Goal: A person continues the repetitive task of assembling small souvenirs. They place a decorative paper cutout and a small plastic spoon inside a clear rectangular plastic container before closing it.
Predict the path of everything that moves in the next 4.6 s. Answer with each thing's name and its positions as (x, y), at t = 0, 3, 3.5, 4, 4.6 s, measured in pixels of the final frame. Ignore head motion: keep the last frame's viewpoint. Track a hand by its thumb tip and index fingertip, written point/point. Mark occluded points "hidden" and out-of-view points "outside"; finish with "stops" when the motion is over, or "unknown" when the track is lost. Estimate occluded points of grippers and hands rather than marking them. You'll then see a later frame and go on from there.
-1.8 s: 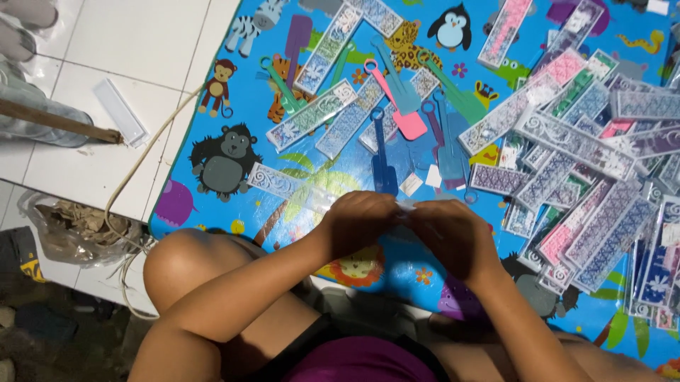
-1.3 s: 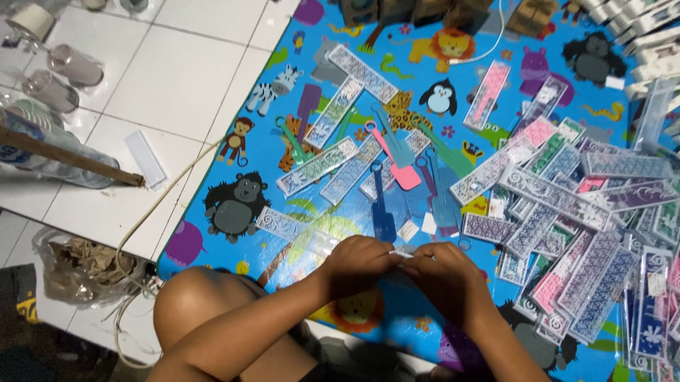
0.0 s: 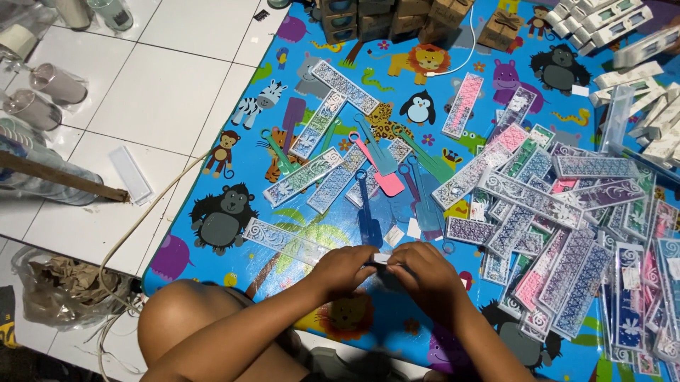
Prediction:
clear case with purple lattice insert: (381, 260) (399, 264) (405, 268) (413, 288) (405, 284)
left hand: (374, 270)/(375, 258) (388, 267)/(393, 261) (384, 273)/(397, 267) (400, 290)/(414, 278) (369, 307)/(371, 290)

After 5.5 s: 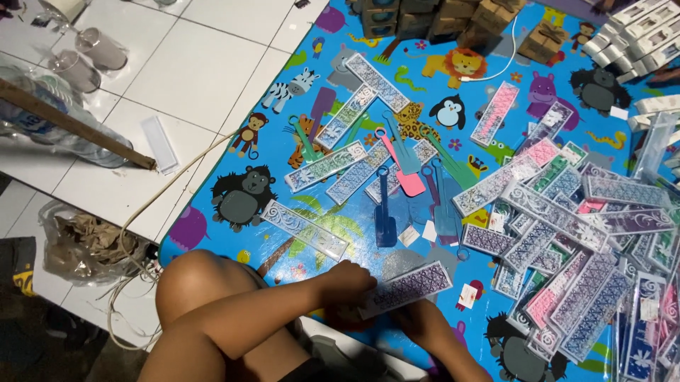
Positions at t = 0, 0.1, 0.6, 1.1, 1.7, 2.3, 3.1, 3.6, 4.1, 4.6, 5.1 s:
clear case with purple lattice insert: (405, 290) (407, 295) (408, 285) (406, 283) (425, 268) (389, 302) (388, 330) (389, 332) (390, 297) (462, 241) (446, 260)
left hand: (364, 297)/(366, 292) (366, 299)/(363, 296) (363, 301)/(368, 285) (366, 305)/(368, 285) (371, 276)/(372, 264) (358, 313)/(352, 306) (369, 312)/(355, 300) (366, 305)/(353, 299) (379, 283)/(380, 282) (383, 263)/(387, 259) (379, 251)/(380, 244)
right hand: (392, 310)/(391, 305) (392, 310)/(391, 307) (452, 264)/(443, 255) (436, 273)/(440, 255) (462, 268)/(475, 255) (407, 279)/(414, 261) (394, 302)/(387, 283) (394, 301)/(388, 283) (409, 275)/(406, 261) (502, 250)/(523, 245) (497, 253)/(502, 245)

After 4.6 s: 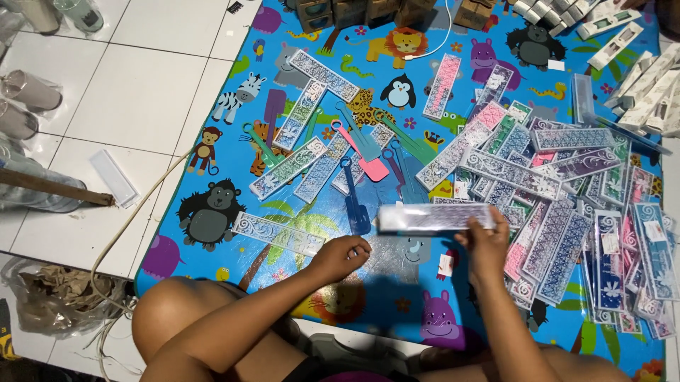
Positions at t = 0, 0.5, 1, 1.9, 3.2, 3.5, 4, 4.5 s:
clear case with purple lattice insert: (437, 218) (425, 239) (397, 257) (392, 247) (377, 300) (390, 270) (387, 268) (387, 275)
left hand: (364, 255)/(368, 250) (358, 244)/(359, 237) (374, 273)/(366, 276) (368, 251)/(363, 251) (373, 279)/(376, 258) (375, 271)/(381, 248) (372, 271)/(377, 267) (375, 278)/(377, 278)
right hand: (475, 219)/(493, 210) (470, 223)/(474, 214) (437, 232)/(439, 227) (435, 234)/(439, 227) (393, 263)/(392, 247) (410, 274)/(410, 264) (392, 290)/(396, 271) (385, 287)/(387, 275)

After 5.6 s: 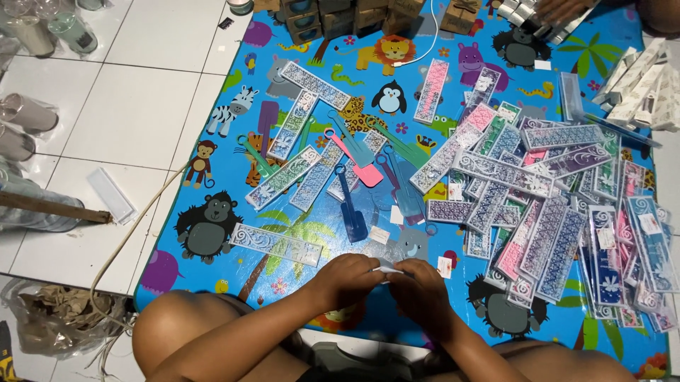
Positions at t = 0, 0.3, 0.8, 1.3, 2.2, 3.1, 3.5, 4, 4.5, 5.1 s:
left hand: (377, 277)/(379, 275) (377, 279)/(380, 274) (372, 274)/(378, 270) (374, 273)/(382, 271) (266, 183)/(220, 170) (373, 271)/(380, 266) stops

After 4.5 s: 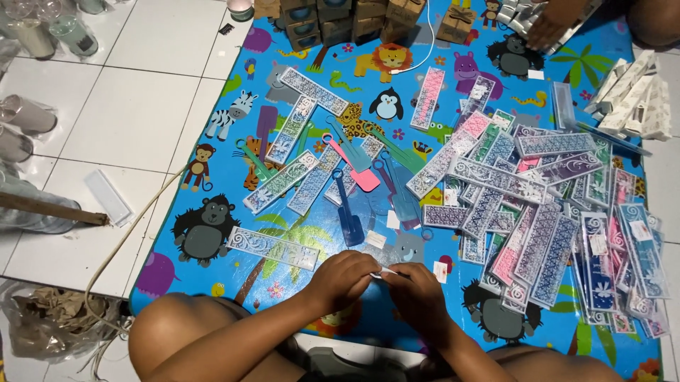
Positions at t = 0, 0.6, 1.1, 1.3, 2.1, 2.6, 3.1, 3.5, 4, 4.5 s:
clear case with purple lattice insert: (385, 273) (381, 273) (381, 275) (382, 275) (383, 277) (338, 281) (330, 287) stops
left hand: (368, 273)/(377, 268) (369, 275)/(376, 271) (366, 278)/(381, 275) (368, 280)/(382, 276) (373, 276)/(380, 270) (371, 271)/(376, 262) (374, 302)/(367, 268) (367, 296)/(371, 262) (362, 295)/(368, 261) (361, 301)/(371, 267)
right hand: (389, 282)/(386, 274) (391, 286)/(389, 275) (389, 288)/(390, 281) (389, 289)/(389, 279) (389, 287)/(388, 282) (391, 269)/(385, 269) (382, 278)/(380, 278) (384, 275)/(380, 278) (381, 275)/(374, 273) (379, 278)/(376, 290)

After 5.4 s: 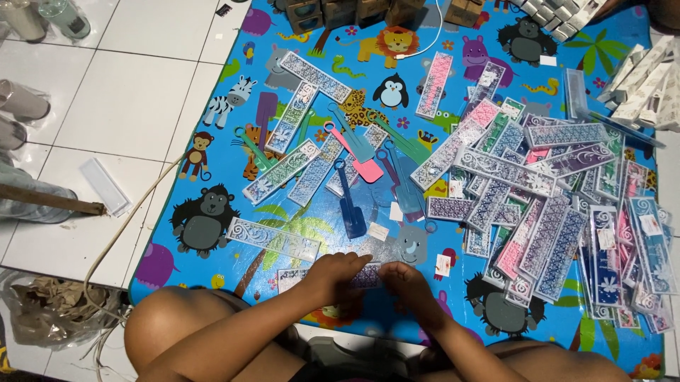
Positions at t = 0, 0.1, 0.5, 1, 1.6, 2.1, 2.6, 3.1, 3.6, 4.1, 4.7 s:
clear case with purple lattice insert: (331, 278) (333, 278) (335, 280) (389, 227) (390, 217) (372, 234) (563, 116) (554, 78) (554, 78) (554, 78) hidden
clear case with white swirl cutout: (274, 239) (274, 239) (274, 239) (274, 239) (274, 239) (274, 239) (274, 239) (270, 232) (276, 232) (345, 229) (365, 226)
left hand: (361, 292)/(370, 257) (362, 291)/(371, 256) (364, 294)/(374, 258) (348, 225)/(344, 203) (338, 206)/(337, 197) (338, 209)/(333, 195) (334, 211)/(334, 198) (311, 235)/(312, 225) (308, 242)/(307, 229) (358, 256)/(371, 234) (360, 238)/(359, 210)
right hand: (382, 271)/(380, 276) (383, 270)/(381, 275) (383, 269)/(377, 266) (436, 231)/(434, 228) (435, 228)/(433, 225) (400, 254)/(401, 249) (397, 266)/(396, 251) (375, 306)/(373, 291) (377, 305)/(373, 291) (378, 273)/(380, 258) (395, 252)/(394, 249)

